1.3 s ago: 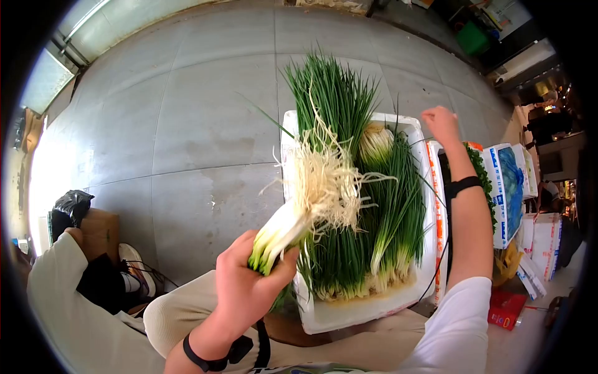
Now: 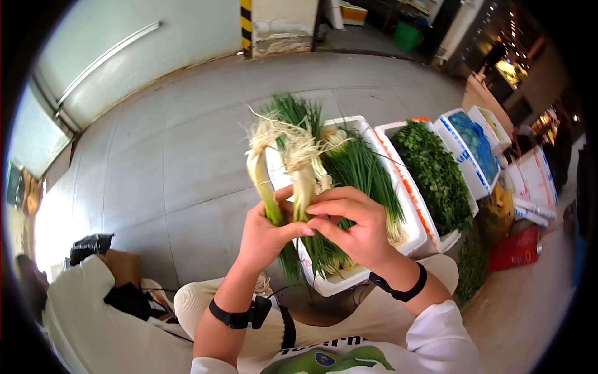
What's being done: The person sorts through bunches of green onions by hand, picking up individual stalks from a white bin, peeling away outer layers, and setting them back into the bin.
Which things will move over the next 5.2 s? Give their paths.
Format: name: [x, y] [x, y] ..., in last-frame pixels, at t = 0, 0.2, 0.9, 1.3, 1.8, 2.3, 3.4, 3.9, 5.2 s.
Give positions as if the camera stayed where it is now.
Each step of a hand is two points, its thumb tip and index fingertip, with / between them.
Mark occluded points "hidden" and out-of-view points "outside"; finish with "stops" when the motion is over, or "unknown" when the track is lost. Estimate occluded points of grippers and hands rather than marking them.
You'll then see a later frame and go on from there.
slim bunch of green onions: [268, 198] [275, 198] [297, 204] [293, 204] [297, 206] [295, 208] [266, 175] [260, 177] [279, 185]
thick bunch of green onions: [303, 198] [308, 203] [326, 204] [324, 207] [326, 209] [321, 212] [288, 172] [281, 175] [305, 179]
thin strip of onion peel: hidden hidden hidden hidden [336, 215] [374, 175] [364, 99] hidden hidden
left hand: [313, 225]/[301, 186] [322, 228]/[314, 202] [335, 225]/[326, 203] [330, 226]/[320, 201] [332, 225]/[324, 201] [324, 220]/[320, 210] [297, 181]/[294, 175] [291, 183]/[285, 177] [314, 195]/[305, 177]
right hand: [315, 220]/[314, 204] [322, 224]/[320, 211] [340, 215]/[339, 210] [337, 221]/[337, 216] [344, 216]/[343, 213] [392, 177]/[395, 174] [368, 99]/[371, 98] [356, 122]/[356, 120] [318, 189]/[315, 176]

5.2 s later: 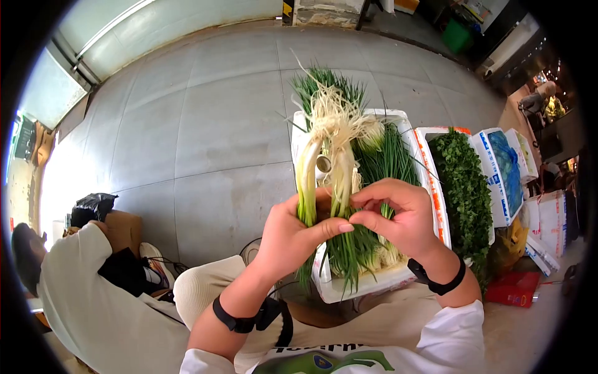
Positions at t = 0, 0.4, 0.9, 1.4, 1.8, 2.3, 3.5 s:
slim bunch of green onions: [306, 196] [311, 211] [311, 214] [289, 207] [290, 206] [294, 205] [313, 210]
thick bunch of green onions: [341, 196] [349, 213] [354, 220] [337, 205] [341, 210] [341, 208] [397, 228]
left hand: [349, 221]/[341, 191] [353, 243]/[341, 202] [355, 247]/[344, 210] [334, 216]/[336, 199] [334, 216]/[339, 195] [334, 212]/[345, 195] [361, 233]/[351, 209]
right hand: [355, 213]/[356, 197] [354, 229]/[355, 218] [368, 229]/[363, 224] [369, 240]/[378, 207] [371, 241]/[373, 216] [388, 231]/[386, 208] [400, 233]/[385, 215]

